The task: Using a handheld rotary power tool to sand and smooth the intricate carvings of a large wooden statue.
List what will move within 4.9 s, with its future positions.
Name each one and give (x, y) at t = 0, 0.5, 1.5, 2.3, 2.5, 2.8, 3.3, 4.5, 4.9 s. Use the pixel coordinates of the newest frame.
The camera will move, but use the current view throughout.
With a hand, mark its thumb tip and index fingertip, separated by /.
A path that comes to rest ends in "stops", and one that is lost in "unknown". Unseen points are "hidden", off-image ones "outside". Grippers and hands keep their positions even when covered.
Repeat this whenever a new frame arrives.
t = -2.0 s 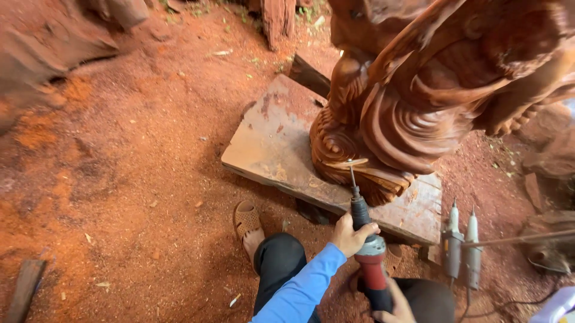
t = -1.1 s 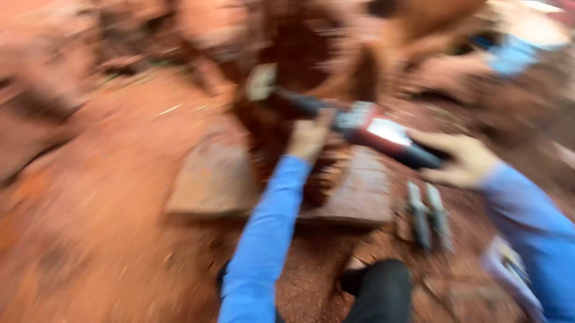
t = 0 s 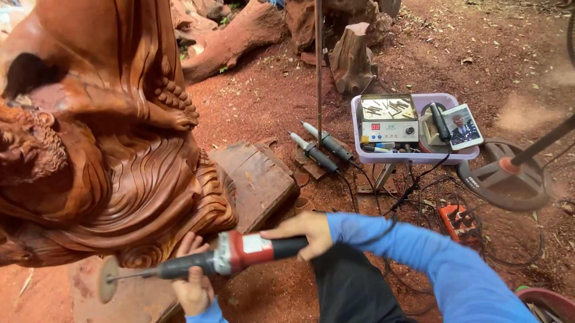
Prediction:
red and black rotary grinder with sanding disc: (234, 252) (254, 286) (207, 285) (246, 281) (260, 281) (244, 281) (252, 278) (253, 262) (259, 273)
left hand: (196, 266)/(190, 239) (225, 279)/(222, 271) (172, 264)/(180, 266) (208, 272)/(217, 269) (222, 270)/(228, 269) (212, 265)/(219, 270) (216, 264)/(221, 264) (218, 249)/(227, 248) (224, 254)/(230, 252)
right hand: (302, 259)/(263, 233) (298, 308)/(276, 267) (251, 315)/(227, 277) (293, 305)/(273, 265) (302, 303)/(282, 265) (283, 305)/(258, 271) (290, 301)/(267, 266) (295, 286)/(272, 251) (297, 298)/(278, 260)

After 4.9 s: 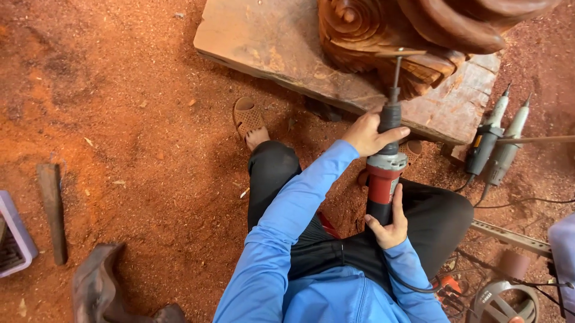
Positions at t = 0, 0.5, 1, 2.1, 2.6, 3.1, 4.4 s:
red and black rotary grinder with sanding disc: (385, 170) (384, 164) (376, 161) (378, 168) (377, 170) (371, 167) (371, 158)
left hand: (409, 127)/(396, 125) (409, 123)/(396, 124) (399, 125)/(386, 118) (407, 131)/(393, 120) (406, 136)/(391, 125) (390, 127)/(384, 114) (381, 118)/(365, 115)
right hand: (368, 213)/(403, 183) (362, 207)/(399, 179) (355, 205)/(389, 176) (354, 208)/(389, 181) (352, 211)/(390, 181) (353, 212)/(382, 177) (362, 205)/(385, 167)

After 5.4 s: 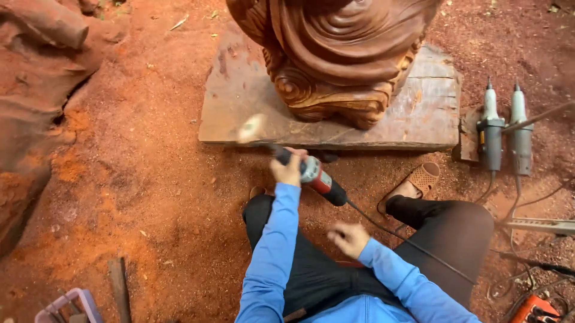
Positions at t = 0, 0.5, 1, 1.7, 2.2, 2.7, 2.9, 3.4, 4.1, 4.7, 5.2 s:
red and black rotary grinder with sanding disc: (314, 173) (357, 182) (348, 170) (339, 165) (335, 167) (330, 168) (331, 170) (329, 174) (321, 180) (323, 183) (304, 157)
left hand: (302, 152)/(297, 153) (370, 170)/(365, 161) (357, 152)/(349, 148) (341, 146)/(334, 145) (334, 148)/(327, 147) (330, 148)/(324, 150) (332, 149)/(325, 150) (326, 151)/(321, 153) (315, 146)/(316, 147) (320, 147)/(324, 149) (290, 124)/(296, 127)
right hand: (333, 233)/(333, 229) (343, 185)/(364, 170) (333, 174)/(348, 156) (325, 173)/(337, 155) (322, 177)/(331, 158) (318, 181)/(328, 159) (320, 181)/(329, 159) (318, 186)/(326, 165) (312, 181)/(323, 160) (315, 182)/(328, 161) (295, 157)/(308, 138)

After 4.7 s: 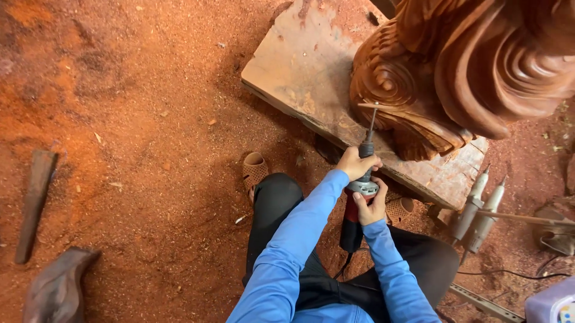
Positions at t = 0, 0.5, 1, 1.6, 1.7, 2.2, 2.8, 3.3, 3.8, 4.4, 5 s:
red and black rotary grinder with sanding disc: (361, 193) (356, 158) (363, 186) (373, 207) (371, 216) (364, 217) (390, 220) outside outside outside outside
left hand: (381, 159)/(382, 162) (365, 120)/(365, 126) (377, 146)/(375, 156) (388, 167)/(382, 169) (387, 179)/(382, 179) (385, 183)/(382, 183) (420, 182)/(414, 178) outside outside outside outside
right hand: (354, 188)/(373, 174) (347, 153)/(365, 142) (355, 192)/(374, 166) (367, 263)/(379, 232) (360, 261)/(369, 238) (346, 255)/(350, 240) (370, 263)/(383, 238) outside outside (556, 271)/outside (526, 260)/outside

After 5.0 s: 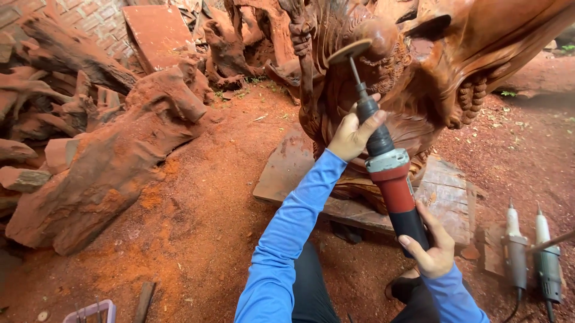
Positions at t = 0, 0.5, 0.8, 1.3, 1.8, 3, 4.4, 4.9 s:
red and black rotary grinder with sanding disc: (389, 170) (391, 173) (409, 246) (421, 168) (391, 236) (316, 299) (405, 234) (410, 239)
left hand: (381, 114)/(381, 98) (401, 117)/(394, 98) (441, 219)/(432, 188) (446, 131)/(427, 114) (400, 201)/(388, 193) (297, 267)/(304, 274) (419, 209)/(408, 199) (428, 223)/(415, 220)
right hand: (402, 237)/(419, 204) (391, 239)/(415, 207) (374, 289)/(404, 252) (396, 219)/(428, 184) (393, 286)/(401, 244) outside (392, 256)/(419, 230) (395, 258)/(418, 240)

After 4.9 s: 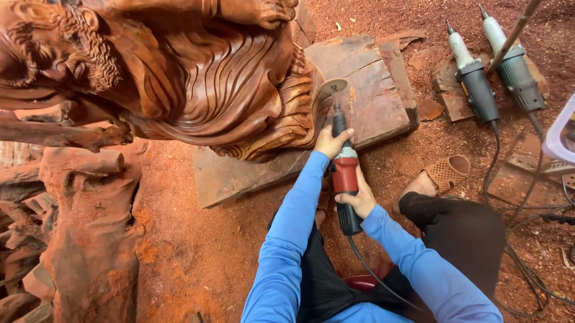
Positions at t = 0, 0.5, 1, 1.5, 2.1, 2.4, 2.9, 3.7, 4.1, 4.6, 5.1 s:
red and black rotary grinder with sanding disc: (344, 161) (347, 170) (371, 223) (377, 238) (376, 248) (372, 253) (369, 251) (347, 185) (346, 163) (341, 180) (335, 190)
left hand: (354, 131)/(344, 133) (359, 140)/(351, 145) (374, 185)/(373, 189) (378, 200)/(376, 202) (366, 203)/(375, 202) (362, 208)/(372, 206) (352, 211)/(367, 209) (356, 152)/(360, 156) (350, 142)/(353, 143) (335, 160)/(340, 153) (330, 172)/(333, 152)
right hand: (333, 198)/(351, 158) (339, 207)/(358, 165) (454, 283)/(463, 254) outside outside outside outside (353, 246)/(363, 203) (347, 217)/(361, 177) (343, 242)/(357, 197) (341, 262)/(359, 210)

